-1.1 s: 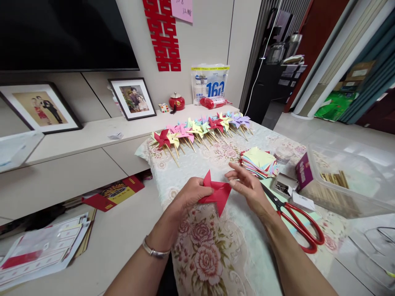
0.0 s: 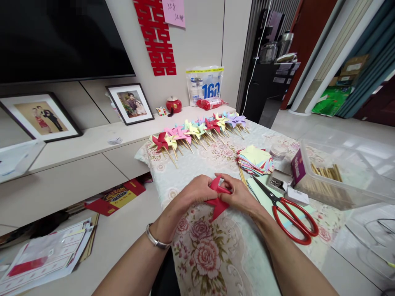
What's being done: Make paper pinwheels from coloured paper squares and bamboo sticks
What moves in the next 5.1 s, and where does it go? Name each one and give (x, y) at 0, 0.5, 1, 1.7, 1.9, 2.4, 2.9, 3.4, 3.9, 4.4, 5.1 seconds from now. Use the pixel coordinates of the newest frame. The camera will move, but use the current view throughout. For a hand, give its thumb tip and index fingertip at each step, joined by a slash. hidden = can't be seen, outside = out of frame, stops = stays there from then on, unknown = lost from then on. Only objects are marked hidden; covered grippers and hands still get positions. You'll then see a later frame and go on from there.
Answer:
red paper pinwheel: (217, 196) (221, 189) (220, 183) (212, 184) (211, 185) (210, 185) (210, 185) (209, 185) (210, 185) stops
left hand: (219, 197)/(213, 196) (217, 180)/(216, 184) (226, 183)/(224, 181) (214, 183)/(211, 184) (213, 184)/(209, 185) (213, 183)/(208, 186) (212, 183)/(207, 186) (214, 186)/(214, 187) (213, 188)/(211, 190) stops
right hand: (223, 196)/(213, 175) (224, 190)/(219, 171) (223, 183)/(224, 165) (222, 183)/(220, 169) (220, 186)/(215, 178) (224, 193)/(212, 184) (223, 195)/(212, 187) (216, 194)/(212, 189) (217, 191)/(218, 195) (222, 193)/(221, 194) (222, 193)/(222, 194)

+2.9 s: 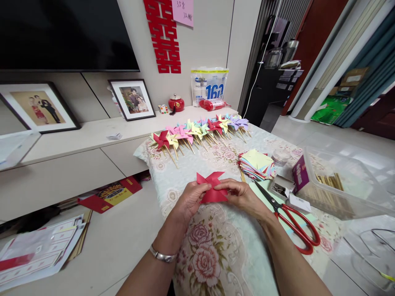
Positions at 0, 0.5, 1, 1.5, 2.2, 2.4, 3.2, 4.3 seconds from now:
red paper pinwheel: (212, 187) (211, 188) (212, 188) (213, 190) (213, 191) (213, 191) (213, 191) (217, 177)
left hand: (215, 186)/(209, 189) (216, 189)/(216, 190) (215, 191)/(213, 193) (217, 192)/(215, 193) (218, 193)/(216, 193) (218, 193)/(216, 194) (218, 193)/(215, 195) (221, 177)/(218, 178)
right hand: (224, 199)/(214, 190) (218, 197)/(214, 192) (219, 194)/(220, 199) (224, 197)/(223, 198) (224, 197)/(223, 197) (224, 197)/(224, 198) (224, 197)/(223, 198) (243, 174)/(240, 174)

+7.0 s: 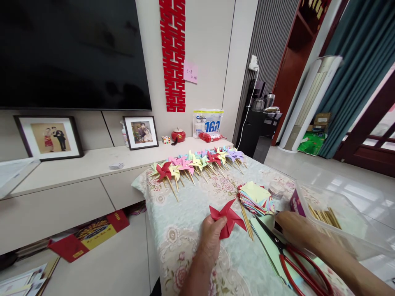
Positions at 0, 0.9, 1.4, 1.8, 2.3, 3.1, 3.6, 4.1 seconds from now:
red paper pinwheel: (227, 217) (228, 218) (220, 212) (222, 214) (221, 213) (220, 212) stops
left hand: (230, 217)/(227, 217) (230, 216)/(228, 217) (222, 212)/(221, 209) (224, 213)/(223, 212) (224, 213)/(221, 214) (222, 214)/(219, 213) (222, 213)/(221, 213) (221, 213)/(218, 211)
right hand: (289, 225)/(282, 231) (284, 223)/(280, 227) (234, 214)/(232, 217) (234, 217)/(237, 222) (229, 217)/(234, 223) (227, 215)/(226, 216) (231, 214)/(233, 218) (237, 208)/(237, 210)

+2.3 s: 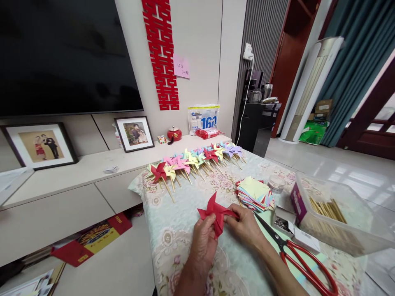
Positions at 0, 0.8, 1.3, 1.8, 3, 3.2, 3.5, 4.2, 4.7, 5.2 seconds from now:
right hand: (225, 216)/(231, 222) (223, 215)/(222, 215) (227, 213)/(230, 217) (232, 207)/(233, 209) (221, 214)/(222, 219) (222, 213)/(224, 221) (222, 214)/(225, 222) (222, 216)/(224, 217) (221, 215)/(225, 195) (220, 215)/(221, 202)

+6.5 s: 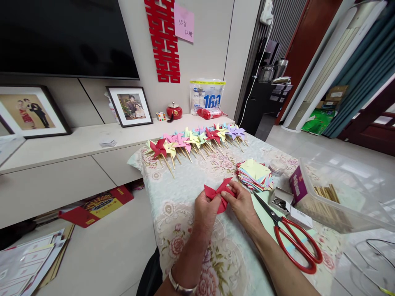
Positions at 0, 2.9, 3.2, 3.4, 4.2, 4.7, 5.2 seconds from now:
red paper pinwheel: (219, 194) (220, 193) (218, 192) (209, 187) (219, 194) (225, 196) (220, 221)
bamboo stick: hidden hidden (305, 162) (241, 188) (216, 199) (217, 200) (220, 199)
left hand: (222, 194)/(220, 192) (221, 192)/(219, 193) (220, 190)/(216, 188) (213, 187)/(209, 184) (223, 194)/(220, 191) (221, 192)/(223, 194) (205, 187)/(217, 195)
right hand: (221, 192)/(222, 184) (314, 177)/(330, 187) (289, 167)/(292, 174) (238, 186)/(243, 192) (225, 196)/(226, 192) (228, 196)/(230, 195) (224, 223)/(224, 217)

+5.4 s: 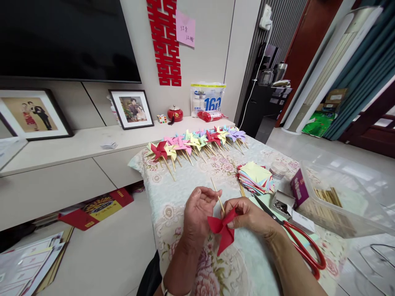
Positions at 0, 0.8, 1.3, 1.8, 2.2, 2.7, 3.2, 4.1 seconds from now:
red paper pinwheel: (223, 229) (230, 216) (234, 212) (235, 211) (235, 210) (236, 209) (236, 209) (233, 208)
bamboo stick: (221, 205) (236, 204) (243, 202) (244, 202) (244, 201) stops
left hand: (202, 189)/(206, 192) (219, 193)/(218, 190) (226, 200)/(227, 198) (226, 200)/(226, 201) stops
right hand: (226, 228)/(228, 223) (231, 210)/(234, 212) (231, 201)/(232, 206) (234, 200)/(233, 206) (234, 201)/(233, 206) (233, 202)/(232, 206) (234, 202)/(231, 206) (231, 200)/(231, 206)

